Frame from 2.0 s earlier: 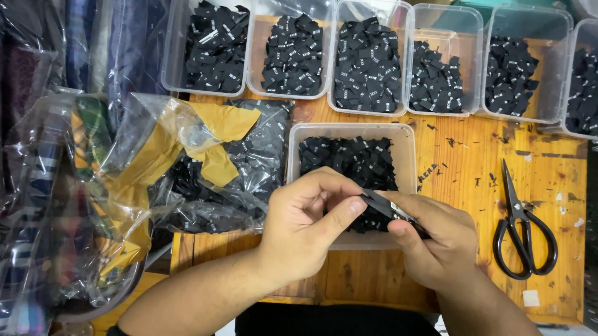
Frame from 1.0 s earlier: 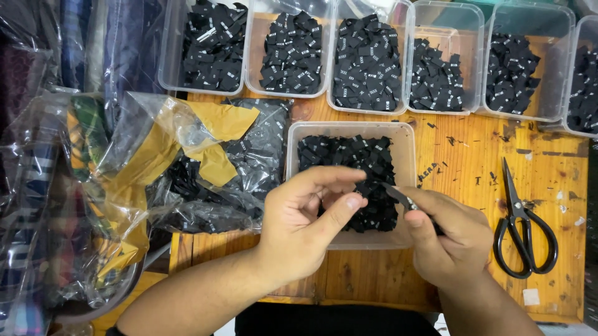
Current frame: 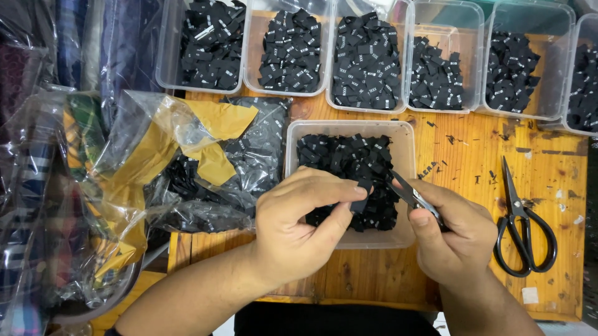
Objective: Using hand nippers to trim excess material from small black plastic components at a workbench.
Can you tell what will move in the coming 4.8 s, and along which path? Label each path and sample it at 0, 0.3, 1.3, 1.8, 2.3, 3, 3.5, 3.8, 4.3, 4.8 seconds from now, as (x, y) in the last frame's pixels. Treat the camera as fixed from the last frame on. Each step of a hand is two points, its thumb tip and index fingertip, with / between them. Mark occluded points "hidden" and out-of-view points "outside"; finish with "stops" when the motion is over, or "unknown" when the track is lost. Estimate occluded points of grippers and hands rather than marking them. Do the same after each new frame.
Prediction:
black thread nippers: (418, 200) (418, 199) (399, 206) (394, 208) (396, 209) (417, 198) (421, 195) (421, 194) (424, 194) (442, 206)
small black size label: (362, 193) (367, 199) (361, 188) (362, 194) (364, 195) (355, 184) (347, 186) (343, 174) (355, 187) (359, 201)
left hand: (351, 197)/(361, 192) (362, 201)/(363, 192) (357, 198)/(358, 185) (360, 201)/(363, 193) (362, 203)/(363, 195) (345, 189)/(353, 189) (345, 188)/(355, 183) (346, 184)/(345, 156) (354, 196)/(355, 172) (359, 206)/(366, 181)
right hand: (415, 212)/(405, 181) (415, 211)/(406, 180) (395, 218)/(387, 189) (390, 222)/(377, 196) (389, 220)/(380, 198) (415, 210)/(407, 179) (421, 206)/(409, 176) (422, 204)/(408, 175) (401, 197)/(410, 180) (413, 204)/(428, 221)

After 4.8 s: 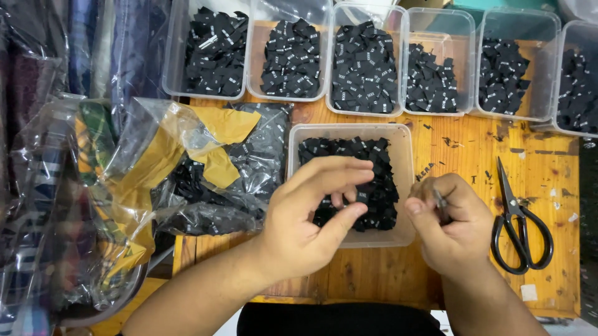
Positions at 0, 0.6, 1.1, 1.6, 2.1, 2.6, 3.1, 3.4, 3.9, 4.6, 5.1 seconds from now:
black thread nippers: (440, 202) (453, 213) (455, 188) (460, 175) (458, 174) (450, 177) (443, 173) (444, 175) (457, 177) (481, 200) (481, 208)
small black size label: (361, 197) (383, 212) (276, 100) (279, 75) hidden hidden hidden hidden hidden hidden hidden
small black size label: hidden hidden hidden hidden hidden hidden hidden (308, 130) (342, 153) (411, 198) (402, 190)
left hand: (360, 202)/(367, 177) (374, 221)/(380, 181) (272, 105)/(267, 96) (273, 80)/(280, 75) (316, 135)/(311, 118) (286, 144)/(298, 132) (294, 132)/(295, 134) (289, 127)/(294, 126) (348, 130)/(360, 146) (411, 200)/(409, 195) (397, 206)/(387, 182)
right hand: (412, 201)/(427, 216) (395, 209)/(432, 221) (410, 184)/(426, 212) (416, 174)/(441, 197) (414, 173)/(437, 192) (409, 175)/(430, 193) (407, 175)/(425, 188) (406, 176)/(426, 188) (415, 176)/(438, 190) (412, 206)/(456, 209) (410, 205)/(456, 210)

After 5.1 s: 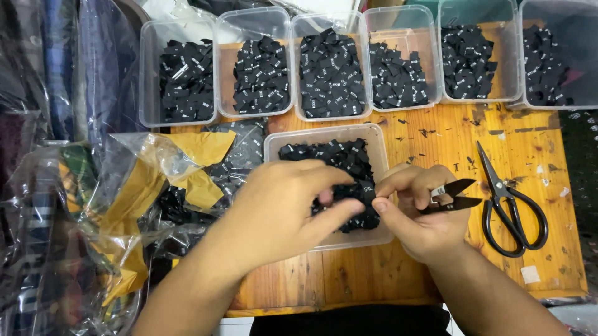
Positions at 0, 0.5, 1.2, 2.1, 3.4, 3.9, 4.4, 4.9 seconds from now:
black thread nippers: (445, 198) (445, 198) (451, 190) (385, 196) stops
left hand: (359, 207)/(352, 184) (367, 195)/(369, 193) (366, 198)/(367, 198) (354, 186)/(354, 181) (355, 188)/(357, 190) (353, 189)/(354, 193) stops
right hand: (380, 203)/(421, 203) (380, 199)/(422, 200) (384, 201)/(424, 200) (392, 207)/(368, 199) (385, 208)/(369, 201) stops

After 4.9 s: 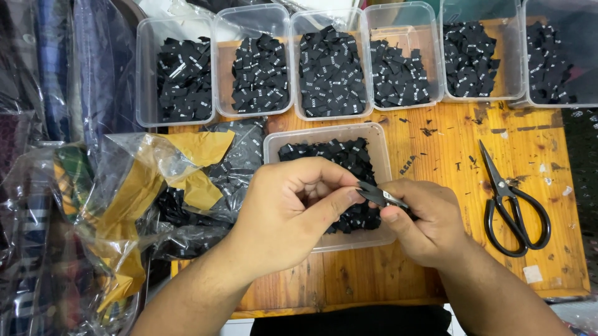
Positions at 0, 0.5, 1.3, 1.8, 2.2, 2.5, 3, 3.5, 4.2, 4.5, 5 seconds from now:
black thread nippers: (388, 199) (391, 194) (414, 197) (417, 204) (412, 200) (429, 184) (434, 188) (429, 194) (397, 190) (392, 195) (392, 195)
small black size label: (361, 189) (367, 191) (373, 181) (380, 190) (380, 207) (381, 191) (395, 189) (384, 194) (377, 188) (372, 185) (368, 183)
left hand: (356, 192)/(355, 196) (360, 193)/(359, 195) (371, 192)/(371, 168) (380, 195)/(386, 180) (372, 207)/(385, 209) (368, 194)/(389, 180) (377, 197)/(398, 180) (383, 200)/(397, 168) (374, 199)/(369, 184) (368, 190)/(370, 184) (366, 188)/(367, 183)
right hand: (386, 211)/(372, 205) (395, 205)/(377, 200) (376, 212)/(380, 198) (381, 204)/(386, 200) (381, 208)/(385, 209) (402, 196)/(396, 186) (405, 198)/(399, 192) (397, 198)/(399, 205) (413, 209)/(381, 204) (401, 211)/(375, 191) (397, 210)/(373, 191)

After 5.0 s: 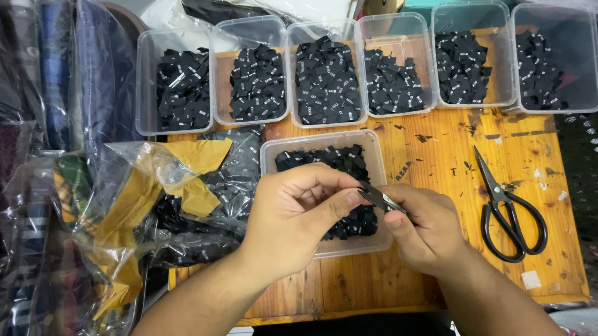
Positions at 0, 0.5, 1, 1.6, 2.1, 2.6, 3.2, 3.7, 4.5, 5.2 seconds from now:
black thread nippers: (386, 202) (386, 203) (385, 204) (388, 203) (388, 204) (388, 204) (389, 202) (387, 205) (387, 205) (401, 189)
left hand: (359, 195)/(360, 190) (359, 194)/(361, 191) (361, 196)/(360, 191) (359, 195)/(361, 190) (361, 197)/(360, 190) (362, 196)/(365, 190) (362, 197)/(364, 192) (361, 199)/(361, 194) (363, 199)/(363, 196) (359, 196)/(369, 177)
right hand: (391, 217)/(368, 198) (389, 217)/(367, 197) (388, 215)/(369, 208) (394, 218)/(369, 196) (392, 218)/(369, 200) (392, 217)/(365, 199) (395, 217)/(371, 201) (392, 219)/(372, 209) (387, 221)/(373, 214) (412, 203)/(382, 192)

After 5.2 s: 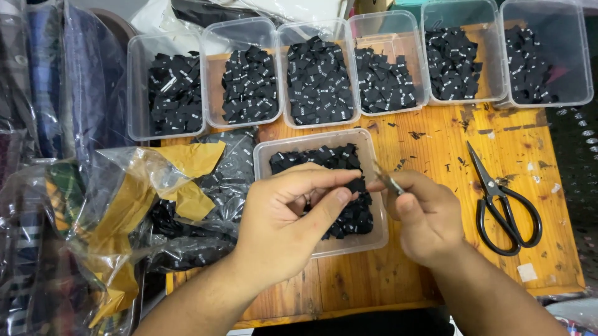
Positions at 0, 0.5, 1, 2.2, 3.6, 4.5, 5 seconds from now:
black thread nippers: (393, 185) (424, 181) (545, 94) (523, 83) (452, 132) (407, 200) (423, 178)
small black size label: (356, 185) (373, 201) (491, 92) hidden hidden hidden hidden
small black size label: hidden hidden hidden hidden hidden (367, 221) (378, 188)
left hand: (351, 193)/(360, 174) (358, 209)/(363, 166) (353, 201)/(354, 178) (275, 185)/(307, 170) (341, 185)/(344, 188) (357, 225)/(356, 240) (350, 218)/(357, 213)
right hand: (403, 199)/(375, 189) (389, 192)/(384, 192) (508, 89)/(506, 100) (513, 96)/(506, 70) (471, 132)/(437, 122) (378, 215)/(364, 210) (383, 191)/(382, 189)

